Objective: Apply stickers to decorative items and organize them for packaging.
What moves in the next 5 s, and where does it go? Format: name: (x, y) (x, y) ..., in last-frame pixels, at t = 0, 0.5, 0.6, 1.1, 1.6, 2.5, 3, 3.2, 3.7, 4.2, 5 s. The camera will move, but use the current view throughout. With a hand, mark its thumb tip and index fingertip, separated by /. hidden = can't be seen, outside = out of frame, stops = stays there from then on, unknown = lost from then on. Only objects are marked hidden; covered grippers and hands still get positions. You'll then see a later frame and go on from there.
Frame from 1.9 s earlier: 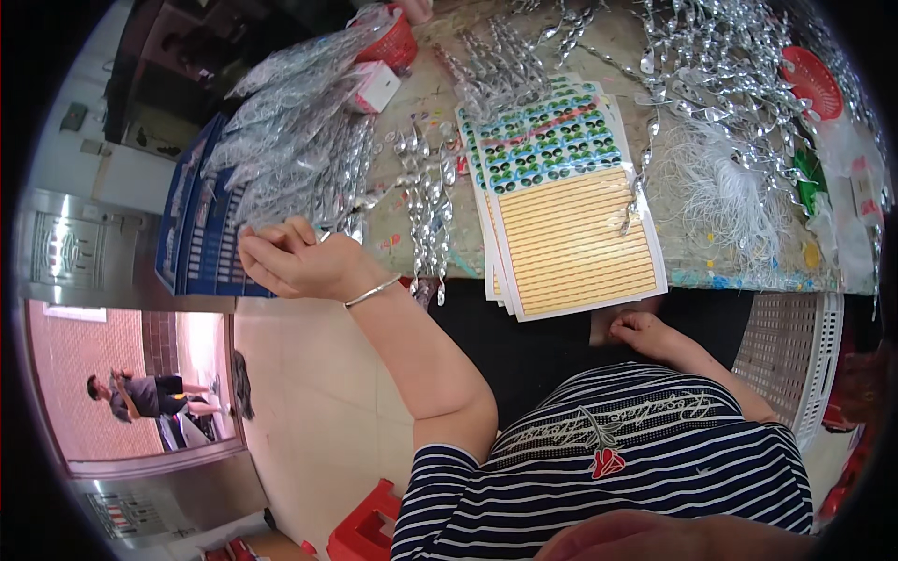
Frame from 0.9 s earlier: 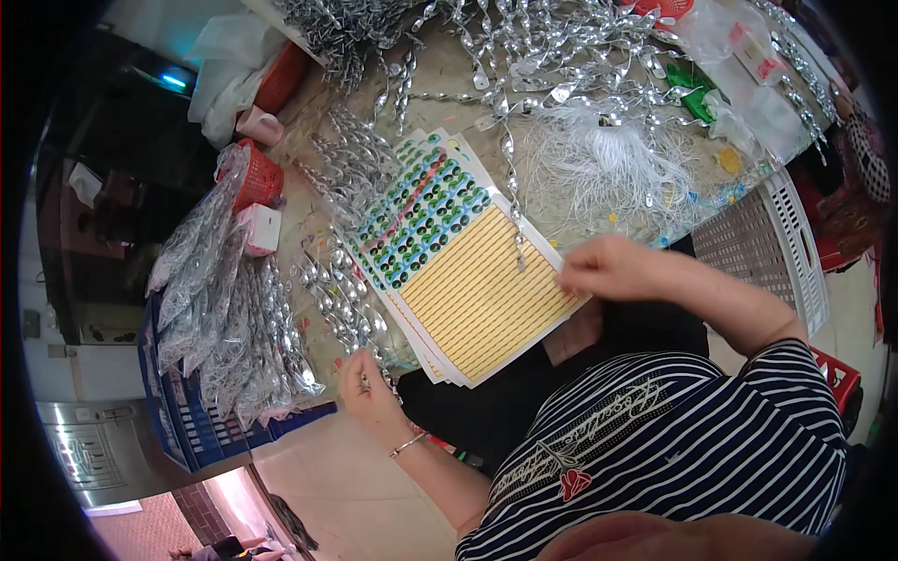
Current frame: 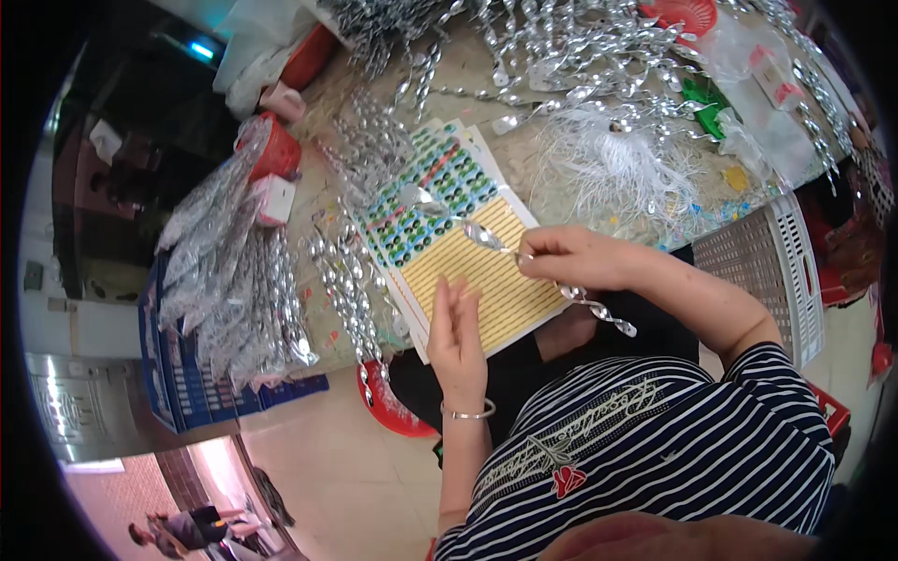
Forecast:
silver twisted rod: (519, 257) (501, 325) (501, 334) (522, 313) (520, 320) (507, 323) (490, 317) (488, 327) (466, 338) (487, 322) (483, 320)
thin white string: hidden hidden hidden hidden (562, 179) (592, 166) (525, 282) (526, 332) (572, 255) (508, 321) (508, 299)
left hand: (467, 305)/(452, 281) (436, 288)/(423, 263) (416, 295)/(406, 271) (520, 319)/(522, 306) (521, 330)/(523, 314) (520, 330)/(520, 322) (508, 324)/(495, 298) (509, 331)/(500, 306) (485, 336)/(486, 335) (504, 325)/(507, 324) (498, 330)/(495, 308)
right hand: (527, 270)/(531, 274) (532, 341)/(538, 338) (535, 335)/(535, 333) (542, 209)/(536, 199) (554, 189)/(555, 183) (570, 163)/(566, 163) (520, 288)/(523, 286) (509, 320)/(512, 310) (550, 250)/(551, 256) (517, 332)/(503, 315) (518, 295)/(520, 297)

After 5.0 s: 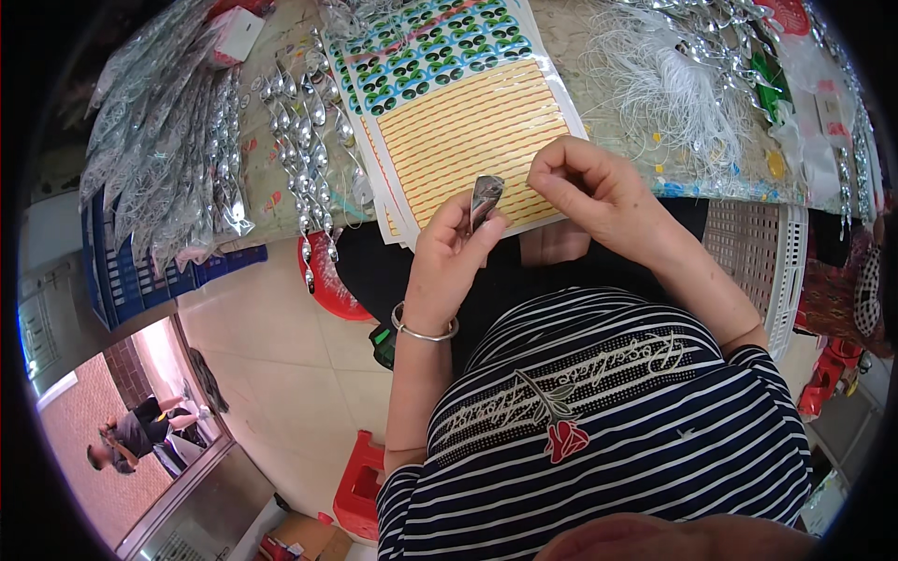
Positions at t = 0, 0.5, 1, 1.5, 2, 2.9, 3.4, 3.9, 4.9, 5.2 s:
silver twisted rod: (483, 203) (487, 196) (487, 198) (490, 199) (486, 202) (496, 208) (501, 209) (494, 262) (410, 353) (390, 367)
thin white string: (526, 184) (515, 196) (517, 182) (514, 180) (517, 178) (510, 188) (514, 200) (522, 212) (538, 235) (519, 239)
left hand: (498, 221)/(496, 191) (500, 215)/(486, 173) (501, 219)/(488, 178) (501, 223)/(490, 185) (498, 224)/(485, 186) (511, 237)/(498, 195) (518, 244)/(500, 189) (529, 254)/(523, 213) (504, 256)/(511, 245) (465, 276)/(465, 263)
right hand: (543, 182)/(541, 185) (537, 197)/(536, 194) (535, 185)/(537, 178) (529, 187)/(533, 180) (532, 180)/(536, 176) (523, 194)/(527, 187) (526, 206)/(531, 176) (536, 208)/(538, 203) (549, 247)/(540, 233) (613, 192)/(613, 190)

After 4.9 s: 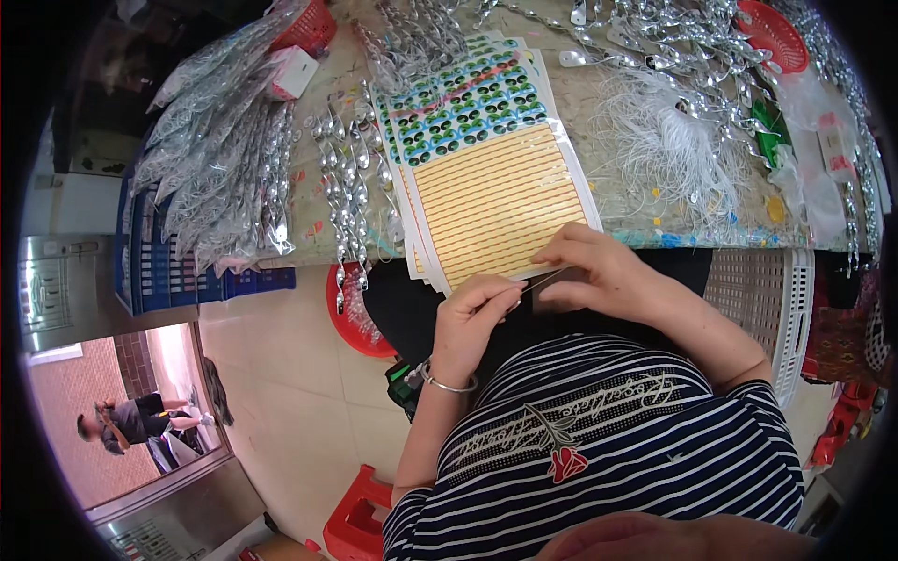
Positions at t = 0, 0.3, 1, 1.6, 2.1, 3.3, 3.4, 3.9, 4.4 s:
silver twisted rod: (421, 373) (401, 384) (418, 366) (425, 363) stops
thin white string: (542, 278) (525, 281) (536, 263) (544, 256) (537, 264) (538, 267) (538, 268) stops
left hand: (512, 296)/(518, 287) (477, 312)/(478, 300) (510, 281)/(519, 277) (523, 275)/(532, 271) (522, 275)/(533, 269) (518, 275)/(521, 266) (519, 277)/(520, 267) (527, 285)/(529, 276) (528, 287)/(530, 279)
right hand: (549, 288)/(544, 276) (608, 240)/(609, 239) (559, 245)/(560, 243) (555, 243)/(554, 244) (540, 246)/(538, 246) (552, 246)/(542, 247) (554, 249)/(542, 249) (549, 267)/(538, 266) (550, 266)/(541, 267)

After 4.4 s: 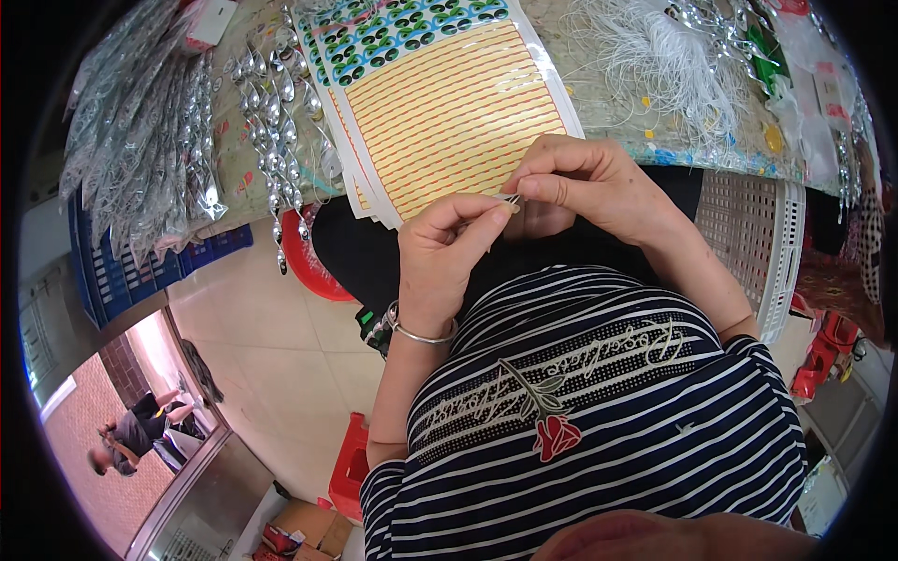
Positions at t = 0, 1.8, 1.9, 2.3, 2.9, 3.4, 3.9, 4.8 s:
thin white string: (512, 199) (519, 206) (519, 206) (527, 200) (507, 209) (504, 203) (503, 212) (510, 222)
left hand: (500, 216)/(502, 205) (505, 215)/(507, 206) (506, 215)/(508, 207) (501, 218)/(499, 205) (497, 214)/(498, 212) (492, 210)/(502, 204) (492, 214)/(501, 214) (497, 223)/(497, 228)
right hand: (527, 188)/(515, 190) (534, 203)/(528, 197) (534, 201)/(531, 195) (559, 185)/(559, 195) (534, 210)/(528, 210) (535, 241)/(524, 219) (526, 244)/(520, 234) (519, 218)/(520, 208)

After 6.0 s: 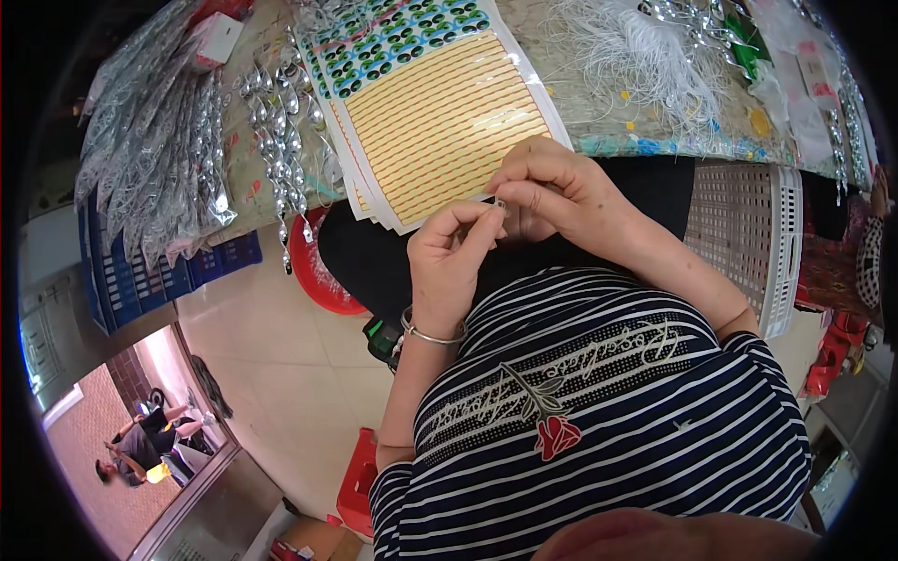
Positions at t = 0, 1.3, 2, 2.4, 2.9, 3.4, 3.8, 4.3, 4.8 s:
silver twisted rod: (398, 345) (405, 332) (402, 335) (403, 336) (403, 341) (390, 349) (497, 254) (427, 196) (343, 189)
thin white string: (498, 202) (505, 206) (504, 205) (505, 206) (509, 215) (554, 192) (542, 203) (509, 129) hidden
left hand: (495, 217)/(500, 217) (503, 217)/(500, 211) (500, 218)/(504, 217) (497, 218)/(499, 216) (504, 222)/(506, 217) (512, 242)/(519, 241) (504, 270)/(507, 237) (415, 246)/(409, 221) (361, 211)/(351, 190)
right hand: (512, 191)/(507, 192) (519, 212)/(525, 204) (514, 204)/(512, 206) (519, 205)/(512, 200) (519, 199)/(512, 206) (645, 69)/(642, 86) (591, 113)/(584, 131) (591, 77)/(579, 97) (512, 117)/(485, 117)

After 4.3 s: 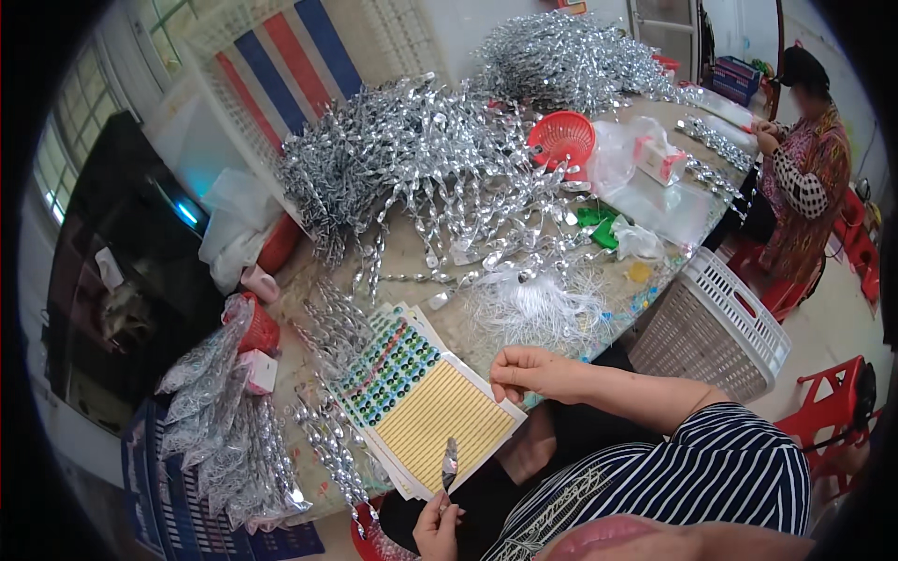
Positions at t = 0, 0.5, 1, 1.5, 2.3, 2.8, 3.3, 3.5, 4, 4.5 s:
silver twisted rod: (448, 474) (390, 481) (339, 459) (345, 463) hidden hidden hidden hidden hidden hidden
silver twisted rod: hidden hidden hidden (505, 251) (435, 323) (454, 419) (455, 431) (461, 434) (461, 438) (459, 427)
thin white string: hidden hidden hidden hidden hidden hidden hidden (525, 320) (499, 322) (479, 376)
left hand: (451, 506)/(441, 492) (406, 493)/(395, 481) (340, 459)/(323, 445) (357, 466)/(338, 450) (407, 418)/(387, 397) (447, 403)/(438, 386) (460, 444)/(449, 434) (467, 449)/(459, 436) (471, 449)/(466, 444) (468, 439)/(465, 436)
right hand: (494, 373)/(496, 385) (465, 416)/(455, 420) (506, 361)/(498, 366) (499, 248)/(498, 244) (429, 322)/(429, 322) (460, 416)/(452, 419) (531, 325)/(534, 317) (525, 326)/(528, 323) (501, 323)/(503, 321) (487, 375)/(487, 371)

